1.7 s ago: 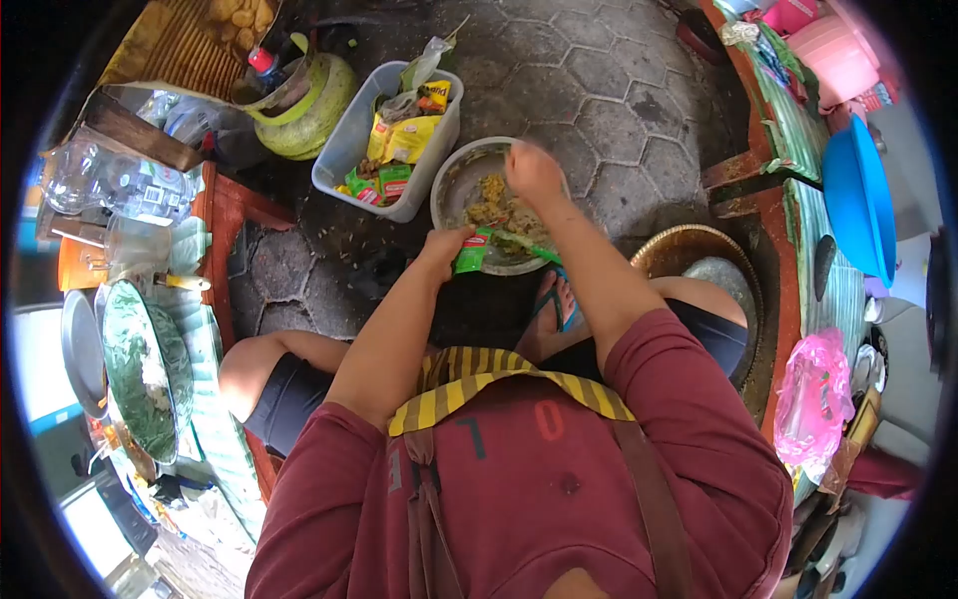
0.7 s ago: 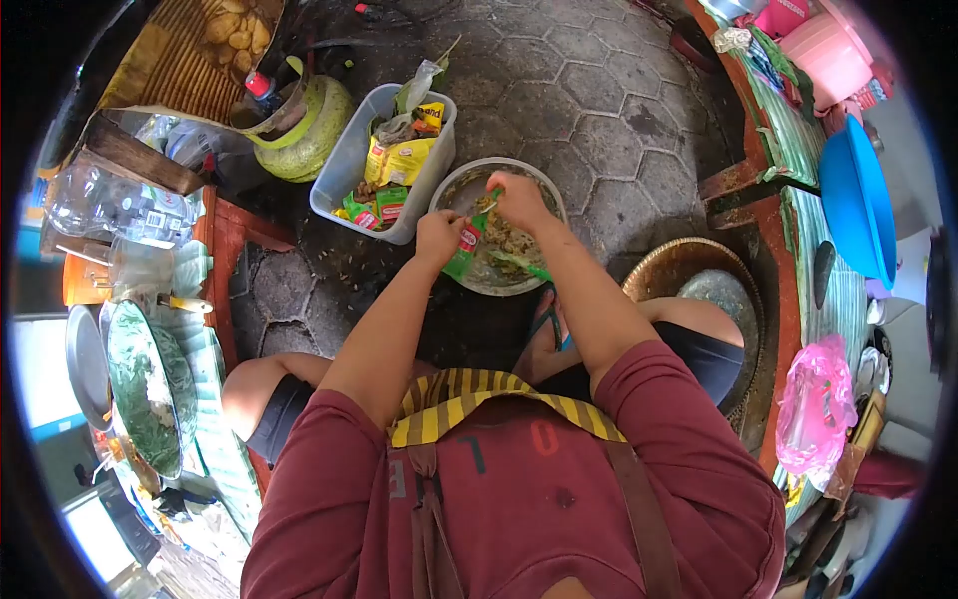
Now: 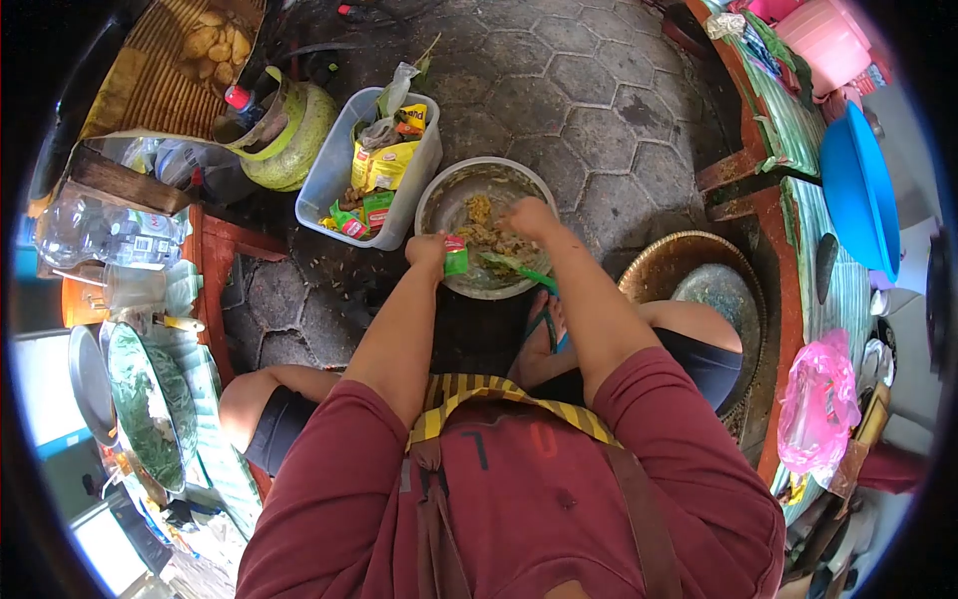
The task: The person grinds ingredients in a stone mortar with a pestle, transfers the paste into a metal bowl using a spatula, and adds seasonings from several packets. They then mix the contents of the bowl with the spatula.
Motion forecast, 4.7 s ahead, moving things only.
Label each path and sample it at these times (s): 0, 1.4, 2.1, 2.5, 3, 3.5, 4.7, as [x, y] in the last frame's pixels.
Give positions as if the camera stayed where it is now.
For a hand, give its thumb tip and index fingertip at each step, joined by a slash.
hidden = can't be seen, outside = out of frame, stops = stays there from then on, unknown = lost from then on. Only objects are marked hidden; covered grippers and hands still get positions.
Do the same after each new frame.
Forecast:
green and red seasoning sachet: [504, 219] [520, 234] hidden hidden [393, 297] [401, 300] [401, 300]
green and red seasoning sachet: [455, 255] [421, 258] [464, 219] [401, 278] [321, 305] [327, 286] outside
left hand: [444, 227]/[440, 235] [416, 234]/[413, 234] [459, 227]/[468, 230] [398, 243]/[404, 235] [305, 266]/[308, 259] [306, 256]/[313, 252] outside
right hand: [505, 225]/[509, 221] [508, 199]/[500, 211] [476, 183]/[478, 196] [511, 221]/[517, 210] [410, 286]/[415, 279] [371, 265]/[376, 275] outside

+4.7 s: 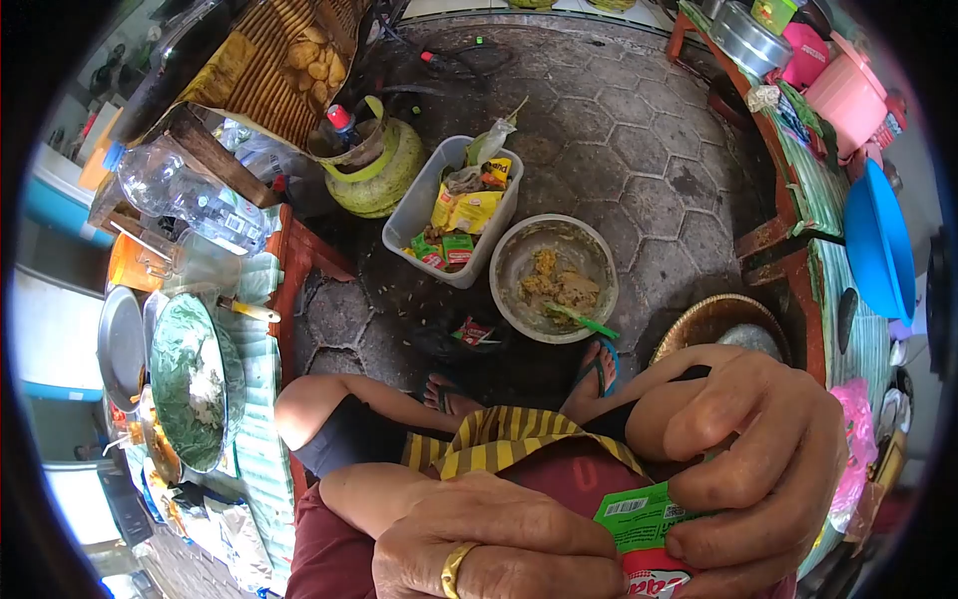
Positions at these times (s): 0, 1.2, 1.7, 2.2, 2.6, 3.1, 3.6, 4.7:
green and red seasoning sachet: [647, 539] [635, 413] [589, 282] [575, 249] [567, 274] [568, 304] [557, 288] [586, 276]
left hand: outside [618, 486]/[647, 480] [606, 531]/[633, 535] [560, 215]/[561, 209] [560, 253]/[555, 250] [560, 289]/[559, 286] [543, 278]/[542, 288] [465, 305]/[454, 299]
right hand: [679, 571]/[685, 594] [633, 496]/[676, 486] [604, 521]/[613, 530] [562, 212]/[568, 219] [558, 237]/[559, 242] [560, 272]/[567, 276] [586, 255]/[586, 257] [594, 269]/[600, 269]

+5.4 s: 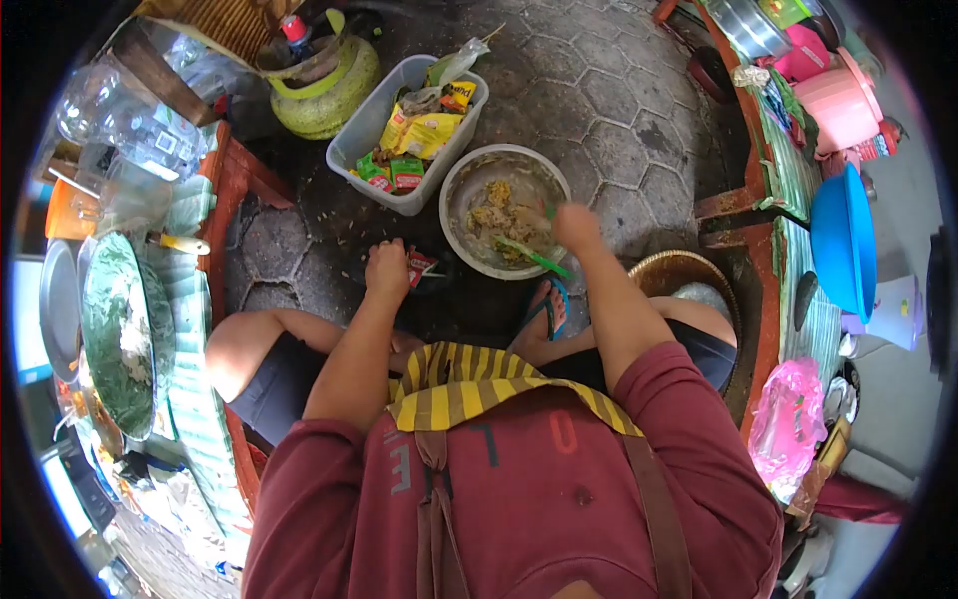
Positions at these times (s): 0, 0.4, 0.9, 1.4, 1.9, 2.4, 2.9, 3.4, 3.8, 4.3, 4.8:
green and red seasoning sachet: [545, 214] [553, 217] [542, 188] [537, 170] [549, 198] [484, 216] [413, 240] stops
green and red seasoning sachet: [373, 171] [373, 171] [373, 171] [373, 171] [373, 171] [373, 171] [368, 167] [376, 125] [394, 151] [442, 172] [409, 196]
small black plastic bag: [421, 273] [418, 277] [423, 270] [428, 262] [423, 261] [405, 254] stops
left hand: [399, 261]/[398, 248] [381, 275]/[379, 265] [397, 264]/[383, 256] [398, 255]/[388, 243] [395, 248]/[384, 237] [382, 231]/[380, 224] [370, 219]/[365, 211] [373, 147]/[377, 152] [383, 152]/[404, 162] [211, 164]/[231, 146] [396, 183]/[394, 161]
right hand: [559, 209]/[562, 207] [564, 222]/[566, 221] [558, 208]/[560, 204] [558, 199]/[558, 195] [560, 215]/[563, 207] [431, 253]/[433, 248] [380, 179]/[389, 171] [394, 130]/[394, 135] [432, 154]/[417, 137] [458, 148]/[462, 141] [430, 180]/[450, 179]

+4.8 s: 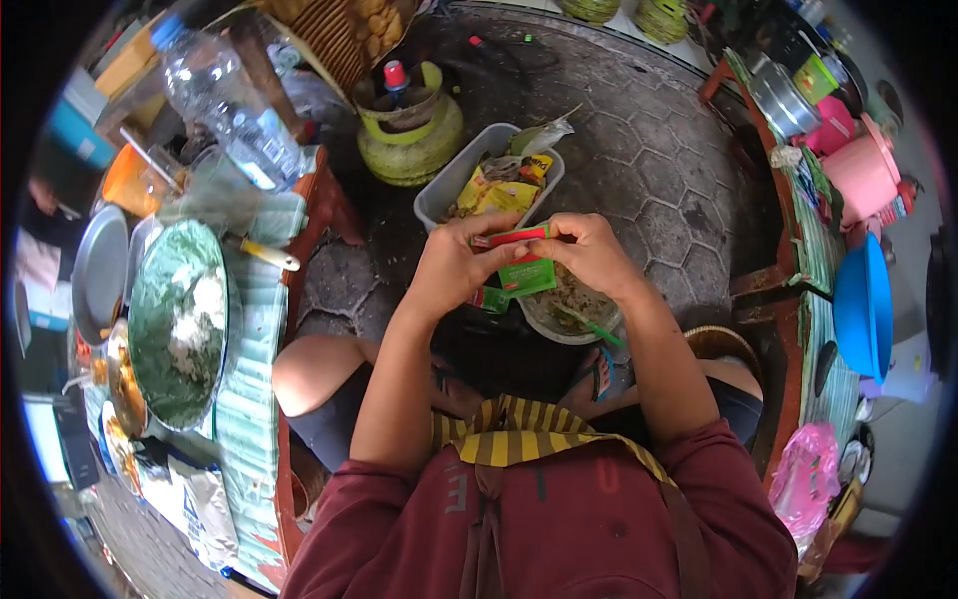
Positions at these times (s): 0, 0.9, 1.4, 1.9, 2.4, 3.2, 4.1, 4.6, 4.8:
green and red seasoning sachet: [522, 259] [719, 458] [730, 469] [639, 284] [587, 307] [567, 277] [595, 295] [599, 277] [591, 238]
left hand: [514, 246]/[512, 226] [674, 498]/[712, 499] [705, 487]/[707, 496] [643, 241]/[648, 239] [574, 290]/[565, 301] [551, 272]/[557, 282] [491, 291]/[481, 296] [488, 345]/[486, 320] [486, 350]/[491, 323]
right hand: [537, 247]/[552, 249] [730, 493]/[753, 498] [734, 500]/[747, 492] [661, 251]/[666, 247] [587, 281]/[587, 284] [593, 274]/[592, 258] [610, 300]/[613, 295] [619, 282]/[621, 283] [613, 266]/[613, 264]

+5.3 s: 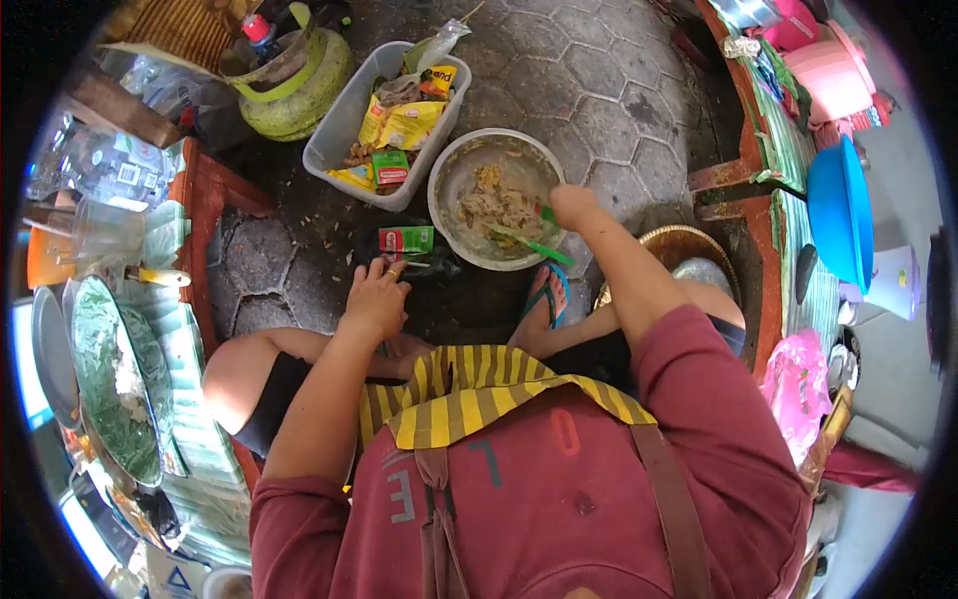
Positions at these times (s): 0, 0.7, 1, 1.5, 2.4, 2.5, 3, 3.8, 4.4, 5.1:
green and red seasoning sachet: [545, 213] [541, 203] [431, 226] [380, 271] stops
green and red seasoning sachet: hidden hidden hidden hidden [315, 183] [318, 192] [360, 229] [311, 222] [316, 275] outside
green and red seasoning sachet: [389, 169] [389, 169] [389, 169] [389, 169] [383, 137] [384, 152] [403, 196] [380, 172] stops
small black plastic bag: [418, 259] [418, 259] [418, 259] [386, 277] [386, 285] stops
left hand: [402, 316]/[407, 292] [395, 313]/[393, 291] [398, 314]/[396, 288] [386, 320]/[378, 306] [317, 185]/[290, 154] [316, 188]/[292, 152] [353, 214]/[347, 207] [277, 193]/[283, 193] [309, 291]/[301, 266] outside
right hand: [553, 196]/[554, 193] [560, 202]/[562, 198] [473, 219]/[474, 213] [388, 274]/[376, 265] [377, 107]/[380, 104] [377, 116]/[381, 114] [378, 195]/[371, 183] [339, 148]/[345, 140] [331, 277]/[333, 262] outside

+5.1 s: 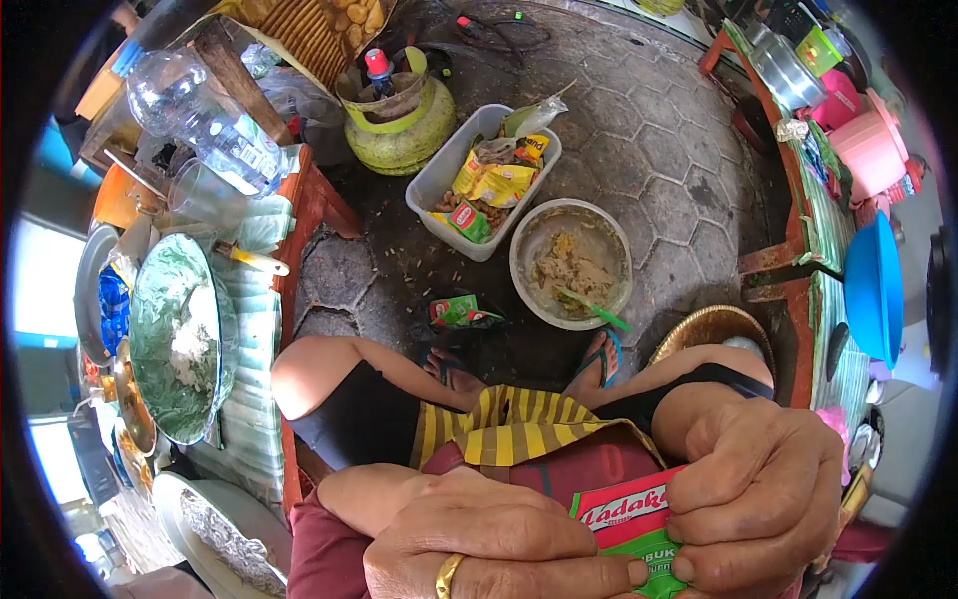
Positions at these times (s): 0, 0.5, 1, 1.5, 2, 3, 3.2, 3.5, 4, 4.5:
green and red seasoning sachet: [635, 527] [650, 575] [593, 270] [576, 290] [560, 271] [588, 282] [599, 231] [592, 229] [580, 227] hidden
left hand: [615, 585]/[634, 568] [552, 596]/[612, 593] [588, 239]/[591, 248] [558, 277]/[557, 285] [550, 266]/[553, 267] [478, 270]/[483, 262] [431, 282]/[432, 267] [470, 345]/[476, 321] [452, 367]/[453, 353] [444, 383]/[443, 372]
right hand: [665, 593]/[677, 597] [642, 598]/[651, 589] [588, 240]/[599, 248] [596, 264]/[602, 270] [572, 258]/[576, 256] [608, 261]/[609, 258] [607, 241]/[608, 237] [611, 274]/[610, 272] [599, 248]/[603, 240] [612, 272]/[613, 264]

